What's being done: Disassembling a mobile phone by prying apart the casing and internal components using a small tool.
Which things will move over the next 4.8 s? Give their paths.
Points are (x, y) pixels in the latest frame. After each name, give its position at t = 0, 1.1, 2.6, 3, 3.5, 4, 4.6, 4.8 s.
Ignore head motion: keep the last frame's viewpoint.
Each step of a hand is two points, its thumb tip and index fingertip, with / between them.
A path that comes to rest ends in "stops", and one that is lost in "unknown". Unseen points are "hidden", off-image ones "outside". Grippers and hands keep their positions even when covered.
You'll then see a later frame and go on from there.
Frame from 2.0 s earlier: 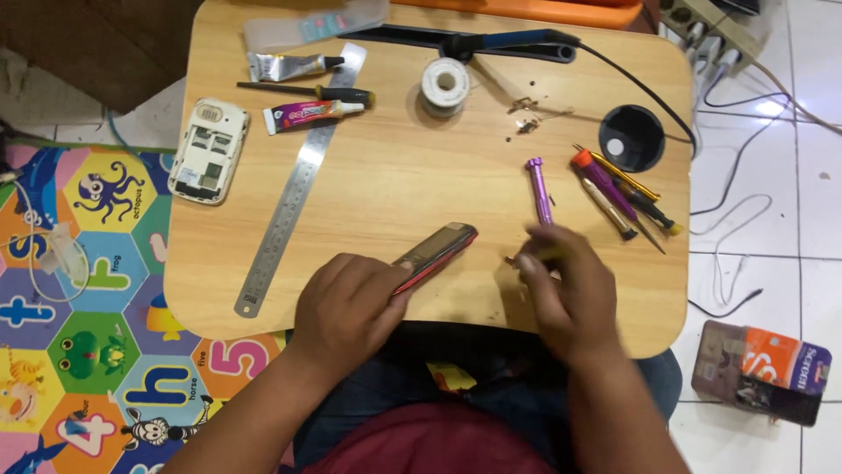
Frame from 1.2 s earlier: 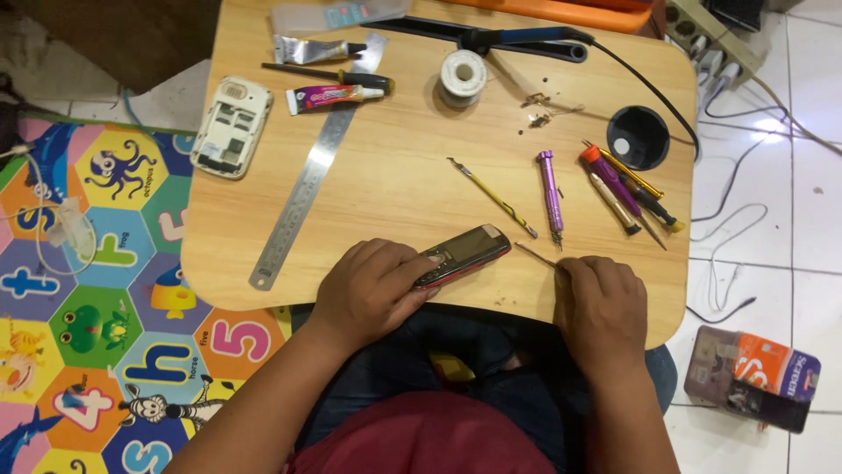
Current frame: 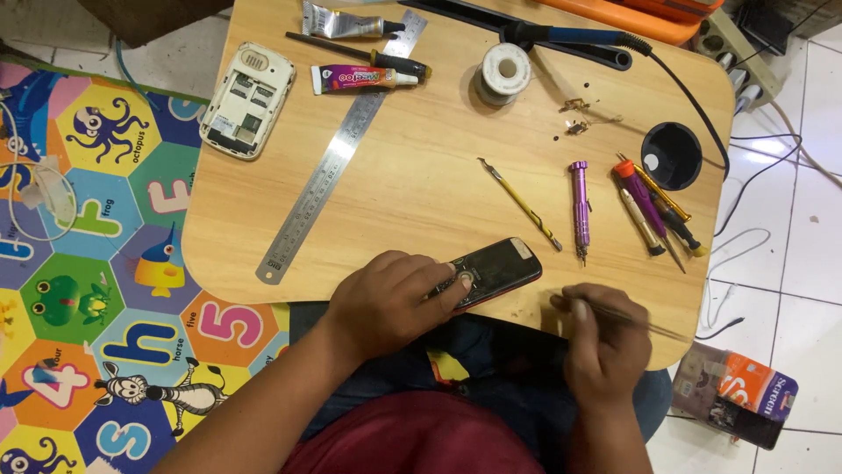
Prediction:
red phone body with circuit board: (489, 290) (487, 292) (487, 289) (482, 288) (477, 282) (487, 274) (460, 288) (454, 294)
black phone front cover with screen: (484, 273) (483, 276) (484, 271) (480, 270) (477, 264) (483, 256) (461, 267) (456, 271)
flat metal pry tool: (621, 317) (549, 374) (569, 337) (569, 332) (543, 292) (562, 301) (522, 357) (500, 315)
left hand: (456, 301)/(463, 282) (455, 300)/(462, 283) (454, 302)/(466, 284) (462, 319)/(467, 278) (479, 295)/(475, 246) (479, 275)/(489, 243) (454, 289)/(478, 261) (439, 298)/(472, 270)
right hand: (580, 309)/(592, 295) (508, 347)/(523, 344) (529, 301)/(544, 301) (525, 302)/(544, 301) (512, 284)/(516, 287) (533, 296)/(533, 287) (497, 367)/(502, 325) (510, 368)/(498, 320)

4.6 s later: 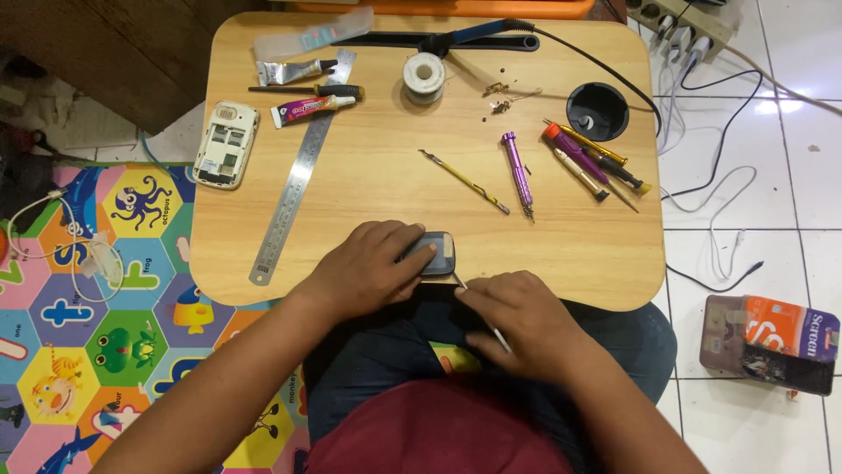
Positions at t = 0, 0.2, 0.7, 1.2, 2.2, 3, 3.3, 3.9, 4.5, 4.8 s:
red phone body with circuit board: (424, 271) (423, 278) (429, 282) (438, 288) (419, 269) (417, 269) (409, 260) (422, 259) (429, 265) (429, 263)
black phone front cover with screen: (421, 253) (421, 259) (428, 264) (439, 272) (413, 243) (427, 244) (425, 212) (413, 204) stops
flat metal pry tool: (487, 320) (464, 286) (499, 258) (495, 255) (488, 250) (510, 219) stops
left hand: (420, 273)/(433, 244) (413, 286)/(432, 254) (417, 282)/(439, 257) (422, 286)/(450, 270) (448, 292)/(410, 253) (392, 240)/(427, 233) (399, 202)/(417, 194) (380, 195)/(397, 172) (402, 287)/(404, 251) (403, 291)/(403, 250)
right hand: (466, 333)/(460, 293) (481, 334)/(458, 290) (485, 269)/(466, 251) (466, 258)/(456, 252) (496, 257)/(477, 239) (445, 300)/(454, 277) (423, 299)/(433, 277) (452, 266)/(454, 255) (451, 272)/(464, 266) (454, 280)/(466, 265)

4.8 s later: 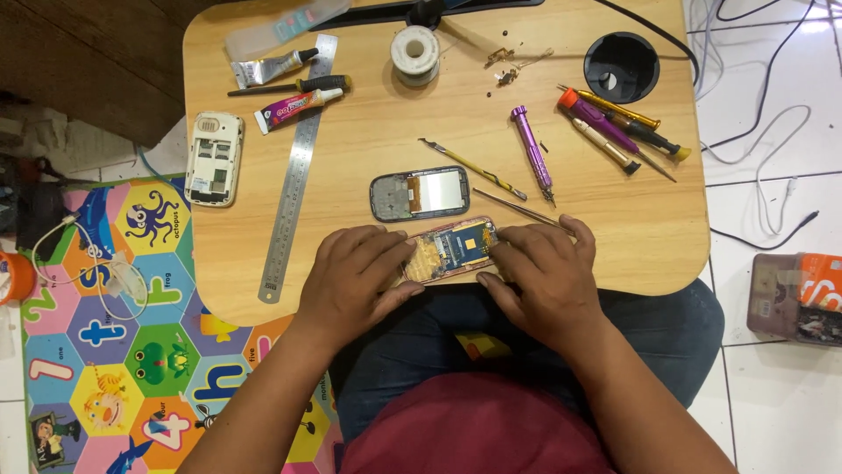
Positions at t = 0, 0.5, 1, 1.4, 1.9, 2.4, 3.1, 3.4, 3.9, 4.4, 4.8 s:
red phone body with circuit board: (447, 252) (449, 251) (441, 230) (437, 219) (450, 250) (440, 250) (448, 252) stops
flat metal pry tool: (522, 209) (522, 209) (522, 209) (522, 209) (522, 209) (522, 209) (522, 209) (522, 195) (527, 196) (532, 196) (526, 192)
left hand: (422, 284)/(417, 240) (425, 284)/(415, 235) (405, 245)/(414, 230) (401, 219)/(406, 206) (431, 285)/(426, 257) (429, 289)/(421, 236) (422, 292)/(438, 259) (420, 294)/(430, 261) (423, 293)/(432, 259) (426, 295)/(411, 232) (423, 284)/(407, 232)
right hand: (477, 267)/(488, 251) (491, 261)/(498, 246) (488, 243)/(493, 212) (473, 214)/(480, 186) (483, 234)/(480, 225) (495, 240)/(480, 237) (528, 231)/(534, 230) (527, 227)/(531, 231) (530, 226)/(532, 231) (543, 228)/(539, 230) (558, 211)/(553, 215)

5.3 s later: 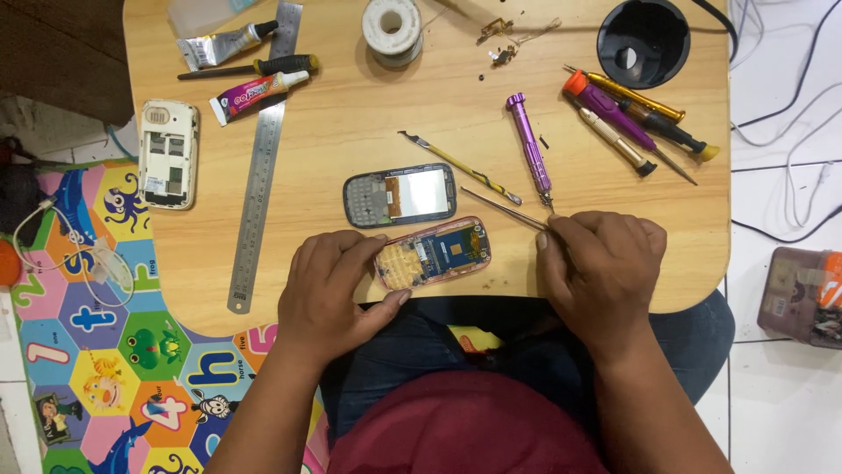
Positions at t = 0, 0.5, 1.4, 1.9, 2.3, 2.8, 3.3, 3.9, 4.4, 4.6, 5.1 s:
flat metal pry tool: (517, 215) (513, 200) (532, 195) (547, 221) (583, 241) (500, 361) (413, 367) (417, 358) (405, 398) (405, 402) (413, 389)
left hand: (403, 289)/(385, 237) (405, 288)/(390, 237) (410, 287)/(391, 231) (412, 284)/(391, 230) (411, 280)/(390, 223) (438, 279)/(426, 223) (437, 280)/(428, 227) (441, 278)/(435, 224) stops
right hand: (548, 220)/(546, 218) (542, 219)/(543, 214) (535, 219)/(542, 218) (550, 230)/(553, 227) (611, 228)/(615, 190) (566, 326)/(558, 294) (548, 328)/(508, 286) (522, 332)/(499, 291) (491, 332)/(490, 333) (492, 328)/(492, 338) (498, 326)/(493, 325)

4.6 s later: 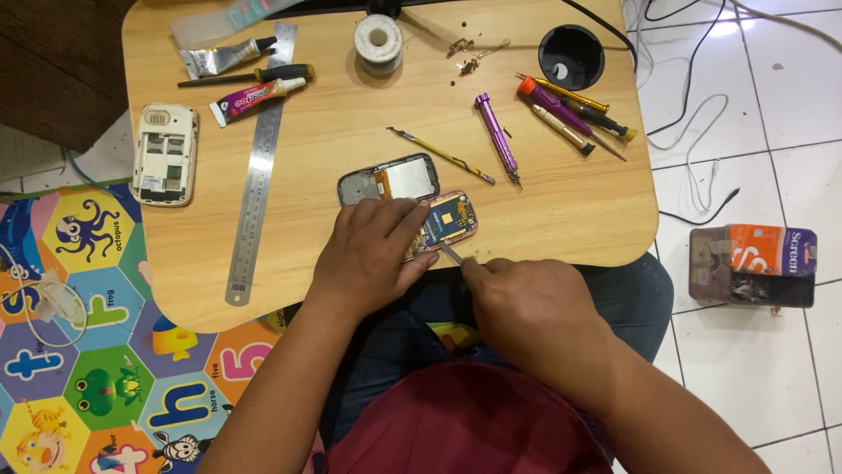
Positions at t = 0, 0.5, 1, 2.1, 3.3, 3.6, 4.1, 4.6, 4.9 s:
flat metal pry tool: (454, 257) (455, 254) (451, 253) (451, 252) (451, 246) (477, 235) (476, 231) (471, 238) (472, 242)
right hand: (485, 278)/(485, 288) (489, 276)/(484, 279) (473, 294)/(465, 258) (474, 285)/(455, 254) (472, 276)/(455, 248) (506, 269)/(489, 242) (512, 262)/(490, 234) (505, 268)/(483, 242) (507, 275)/(481, 245)

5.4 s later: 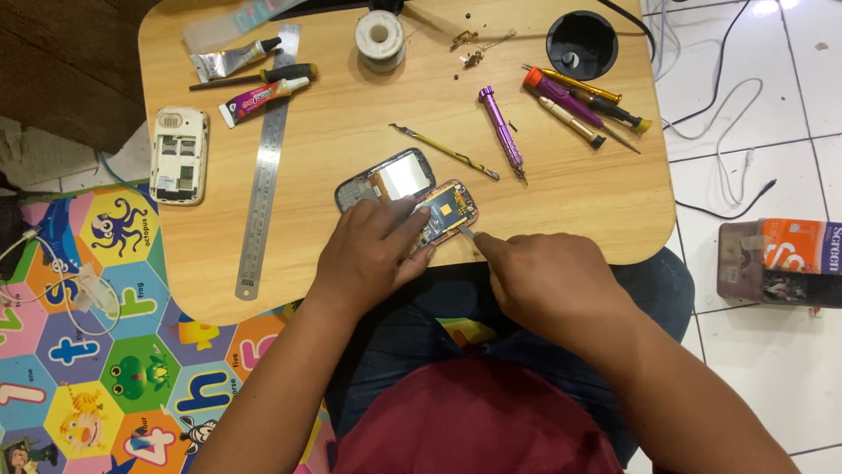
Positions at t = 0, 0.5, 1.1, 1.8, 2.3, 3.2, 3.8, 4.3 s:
red phone body with circuit board: (435, 217) (436, 216) (437, 218) (432, 224) (430, 223) (429, 227) (413, 209) (418, 218)
flat metal pry tool: (468, 233) (465, 234) (466, 235) (453, 252) (442, 261) (445, 260) (508, 268) (502, 269)
left hand: (433, 242)/(429, 209) (433, 242)/(430, 207) (432, 240)/(430, 207) (397, 246)/(403, 206) (402, 265)/(395, 241) (410, 269)/(396, 237) (370, 224)/(372, 217) (379, 239)/(377, 222)
right hand: (504, 261)/(482, 238) (485, 268)/(470, 237) (491, 269)/(473, 240) (486, 283)/(466, 253) (484, 290)/(459, 265) (499, 291)/(459, 262) (525, 289)/(502, 260) (521, 291)/(497, 261)

